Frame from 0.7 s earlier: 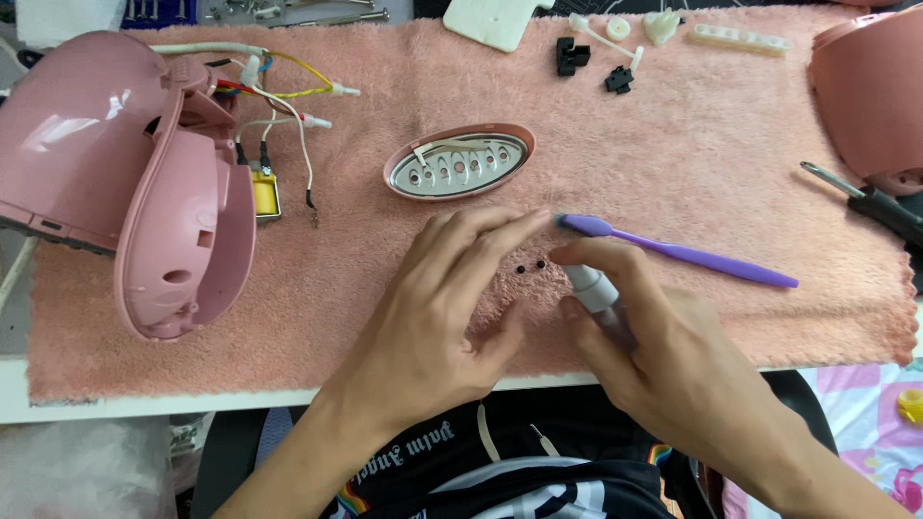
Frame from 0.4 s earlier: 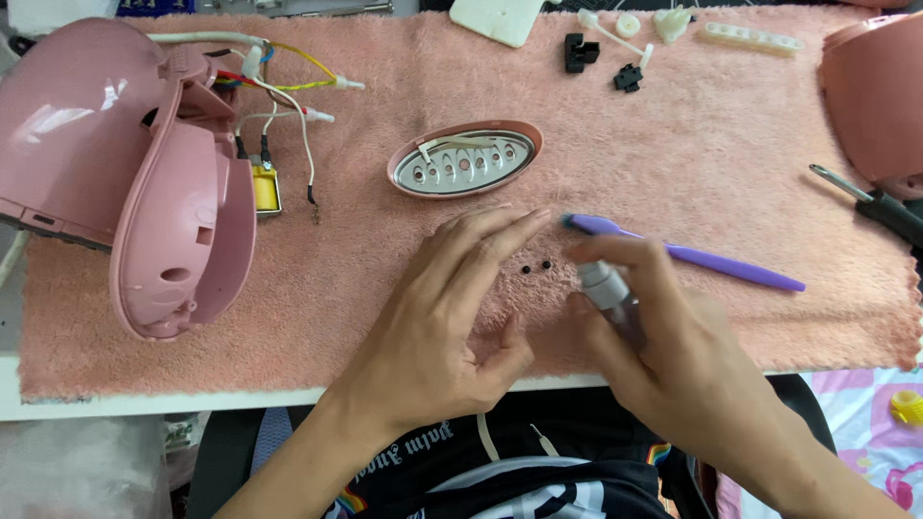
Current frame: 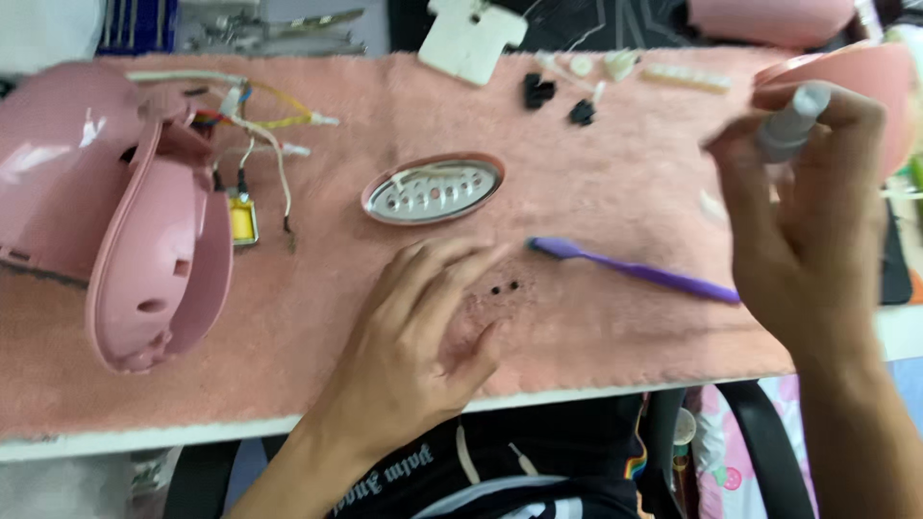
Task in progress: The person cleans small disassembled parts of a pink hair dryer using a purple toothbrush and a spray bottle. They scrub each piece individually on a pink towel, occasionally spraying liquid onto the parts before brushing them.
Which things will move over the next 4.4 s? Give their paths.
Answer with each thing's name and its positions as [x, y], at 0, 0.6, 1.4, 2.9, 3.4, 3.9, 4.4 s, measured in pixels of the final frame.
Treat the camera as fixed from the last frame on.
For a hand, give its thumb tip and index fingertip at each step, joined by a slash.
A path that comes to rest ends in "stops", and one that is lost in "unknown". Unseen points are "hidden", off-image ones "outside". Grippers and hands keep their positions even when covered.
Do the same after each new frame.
clear spray bottle: [779, 144] [732, 149] stops
purple toothbrush: [635, 270] [632, 265] [627, 288] [644, 297] [644, 301] [648, 301] [662, 303]
tiny black round part: [513, 285] [513, 285] [513, 285] [537, 278] [541, 280] [546, 281] [551, 283]
left hand: [497, 322]/[503, 246] [513, 302]/[504, 297] [511, 288]/[513, 277] [525, 285]/[520, 296] [535, 284]/[533, 291] [537, 291]/[535, 295] [543, 291]/[546, 294]
right hand: [741, 140]/[777, 106] [610, 275]/[616, 249] [622, 291]/[625, 291] [637, 302]/[636, 297] [639, 311]/[629, 303] [641, 312]/[637, 303] [652, 306]/[654, 304]

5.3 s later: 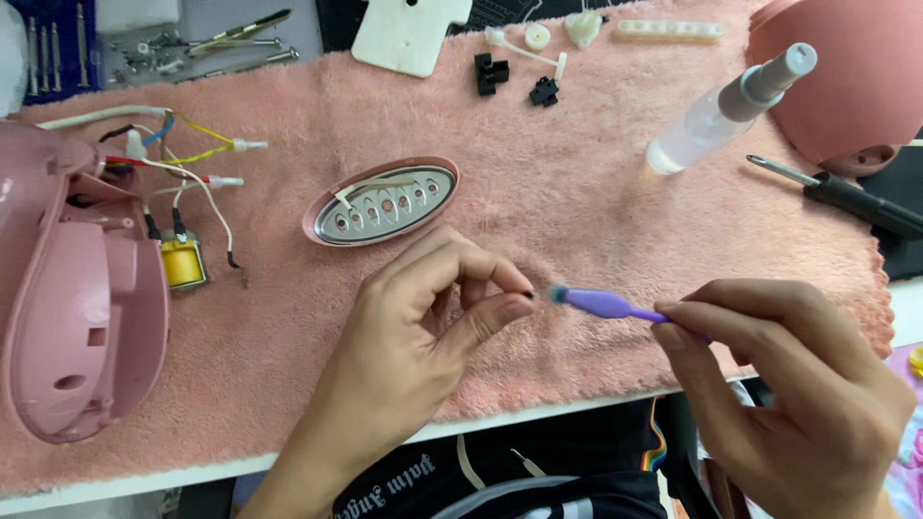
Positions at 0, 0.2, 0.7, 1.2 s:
purple toothbrush: [672, 320] [645, 321] [626, 325] [620, 325]
left hand: [533, 301]/[526, 300] [516, 304]/[518, 297] [487, 294]/[494, 291] [483, 298]/[494, 299]
right hand: [662, 309]/[673, 311] [637, 314]/[649, 311] [621, 324]/[619, 317] [602, 318]/[610, 316]

